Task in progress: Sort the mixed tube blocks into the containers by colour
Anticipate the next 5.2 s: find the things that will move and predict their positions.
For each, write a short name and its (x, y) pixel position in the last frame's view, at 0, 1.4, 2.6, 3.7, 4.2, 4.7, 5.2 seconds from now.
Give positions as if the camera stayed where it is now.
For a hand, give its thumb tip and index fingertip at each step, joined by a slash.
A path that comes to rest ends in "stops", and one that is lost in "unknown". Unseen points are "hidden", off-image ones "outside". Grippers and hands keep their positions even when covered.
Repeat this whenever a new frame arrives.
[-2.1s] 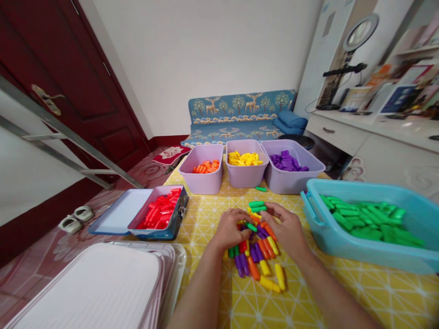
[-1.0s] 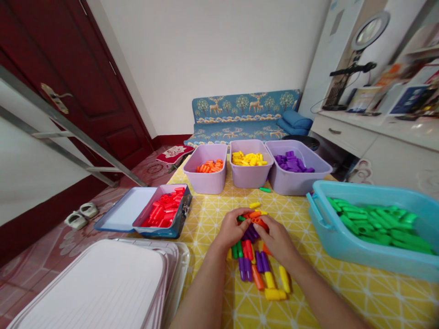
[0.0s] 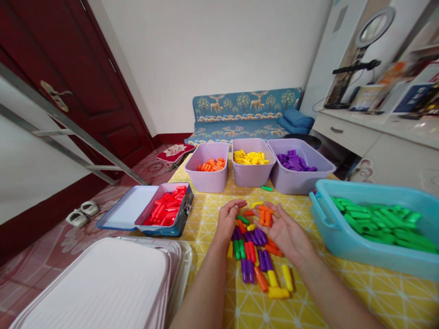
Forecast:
orange tube blocks: (265, 216) (220, 159) hidden hidden hidden hidden hidden
yellow tube block: hidden hidden (256, 215) (247, 205) (247, 156) hidden hidden
left hand: (239, 207)/(245, 203) (237, 208)/(245, 204) (256, 223)/(255, 203) (247, 207)/(247, 201) (250, 164)/(250, 151) (249, 220)/(253, 212) (246, 211)/(249, 209)
right hand: (275, 204)/(267, 204) (223, 140)/(217, 144) (267, 204)/(261, 199) (255, 215)/(253, 203) (257, 209)/(256, 204) (258, 211)/(256, 204) (254, 220)/(248, 211)

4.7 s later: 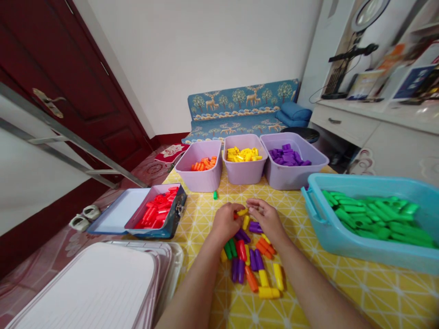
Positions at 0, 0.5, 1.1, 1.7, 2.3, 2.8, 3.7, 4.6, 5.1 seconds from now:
yellow tube blocks: (246, 222) (248, 216) (247, 206) (245, 206) (244, 204) (239, 162) hidden hidden hidden
orange tube block: hidden hidden hidden hidden hidden (229, 203) hidden (212, 169) hidden
left hand: (241, 219)/(245, 210) (238, 209)/(241, 208) (245, 215)/(248, 200) (241, 204)/(241, 202) (242, 210)/(247, 198) (238, 162)/(242, 157) (231, 206)/(237, 195) (215, 170)/(215, 164) (244, 218)/(240, 190)
right hand: (249, 209)/(247, 202) (246, 218)/(240, 210) (246, 209)/(245, 199) (249, 206)/(246, 201) (245, 211)/(245, 199) (253, 202)/(256, 195) (258, 203)/(258, 198) (251, 207)/(249, 204) (251, 206)/(249, 203)

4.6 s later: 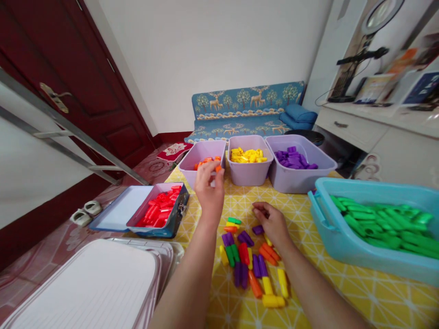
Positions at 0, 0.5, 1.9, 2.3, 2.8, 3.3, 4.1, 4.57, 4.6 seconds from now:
green tube blocks: (234, 220) hidden (244, 207) (242, 206) (249, 210) (332, 176) hidden hidden hidden
green tube block: hidden hidden hidden hidden hidden hidden (259, 210) (252, 219) (252, 219)
pile of mixed tube blocks: (250, 260) (250, 260) (244, 233) (244, 232) (246, 234) (246, 234) (246, 234) (251, 231) (251, 231)
left hand: (221, 170)/(221, 163) (250, 220)/(246, 192) (238, 213)/(248, 203) (242, 209)/(247, 202) (243, 203)/(249, 204) (241, 204)/(246, 204) (238, 208)/(235, 199) (256, 237)/(251, 209) (255, 233)/(250, 209)
right hand: (255, 209)/(253, 205) (256, 208)/(254, 205) (251, 215)/(247, 200) (252, 214)/(247, 200) (248, 212)/(244, 205) (333, 178)/(327, 176) (260, 209)/(258, 207) (260, 208)/(251, 209) (260, 208)/(251, 209)

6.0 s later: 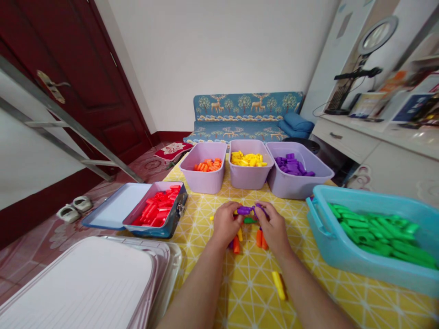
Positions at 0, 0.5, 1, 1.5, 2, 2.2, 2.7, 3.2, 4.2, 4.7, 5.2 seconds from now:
purple tube blocks: (261, 209) (283, 168) hidden hidden hidden hidden hidden hidden hidden hidden hidden
purple tube blocks: (244, 210) (241, 212) (252, 210) (259, 209) (282, 151) hidden hidden hidden hidden hidden hidden
orange tube block: hidden hidden hidden hidden hidden hidden hidden hidden (242, 208) (242, 212) (247, 216)
pile of mixed tube blocks: (248, 238) (248, 238) (248, 238) (248, 238) (248, 238) (248, 238) (238, 235) (243, 242) stops
left hand: (242, 215)/(245, 209) (240, 216)/(244, 210) (248, 217)/(246, 207) (240, 213)/(246, 211) (244, 212)/(245, 214) (244, 212)/(245, 213) (238, 205)/(242, 211) (236, 212)/(230, 206) (237, 207)/(237, 214) (240, 210)/(236, 218) (245, 219)/(248, 206)
right hand: (257, 209)/(255, 203) (280, 170)/(281, 164) (253, 210)/(250, 207) (261, 208)/(259, 204) (279, 180)/(281, 171) (251, 267)/(258, 223) (242, 218)/(245, 203) (252, 217)/(245, 210) (248, 216)/(246, 212) (254, 214)/(251, 220) (249, 222)/(245, 208)

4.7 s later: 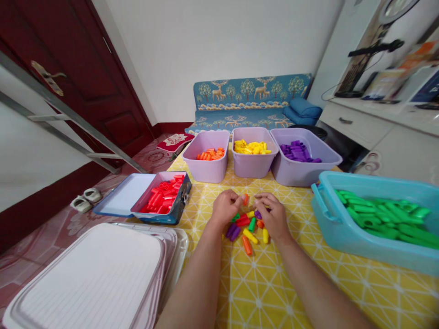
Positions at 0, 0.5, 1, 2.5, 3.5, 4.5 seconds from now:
orange tube block: (246, 199) (251, 204) (251, 204) (224, 148) hidden hidden
green tube block: hidden hidden hidden (235, 214) (244, 199) (249, 202)
left hand: (244, 197)/(240, 205) (249, 206)/(251, 193) (248, 198)/(252, 202) (221, 156)/(224, 152) (249, 202)/(250, 196) (248, 194)/(249, 185)
right hand: (258, 201)/(255, 207) (253, 208)/(249, 196) (251, 206)/(248, 203) (255, 199)/(252, 195) (255, 202)/(250, 194) (251, 203)/(250, 200)

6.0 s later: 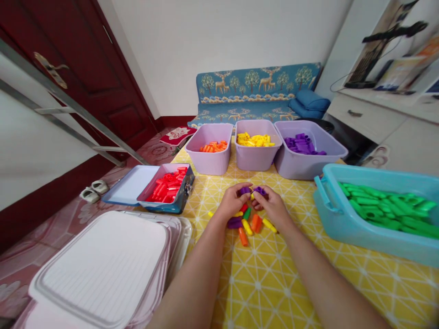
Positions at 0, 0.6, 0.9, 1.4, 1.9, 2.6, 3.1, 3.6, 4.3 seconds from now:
purple tube blocks: (261, 192) (260, 194) (259, 193) (259, 192) (289, 142) hidden hidden hidden hidden
purple tube blocks: (244, 191) (247, 195) (244, 194) (242, 190) (248, 190) (248, 189) (258, 184) hidden hidden
pile of mixed tube blocks: (249, 222) (249, 222) (249, 222) (249, 222) (249, 222) (246, 208) (252, 210) (252, 210) (251, 197)
left hand: (249, 196)/(253, 186) (247, 202)/(255, 187) (244, 202)/(254, 187) (247, 196)/(247, 180) (251, 194)/(254, 194) (247, 191)/(251, 188) (246, 190)/(250, 187) (245, 191)/(250, 190) (257, 207)/(254, 186)
right hand: (254, 193)/(253, 191) (254, 196)/(253, 195) (252, 196)/(255, 195) (256, 195)/(256, 188) (288, 153)/(283, 154) (244, 204)/(254, 181) (260, 186)/(259, 182) (268, 168)/(269, 167) (255, 199)/(262, 181)

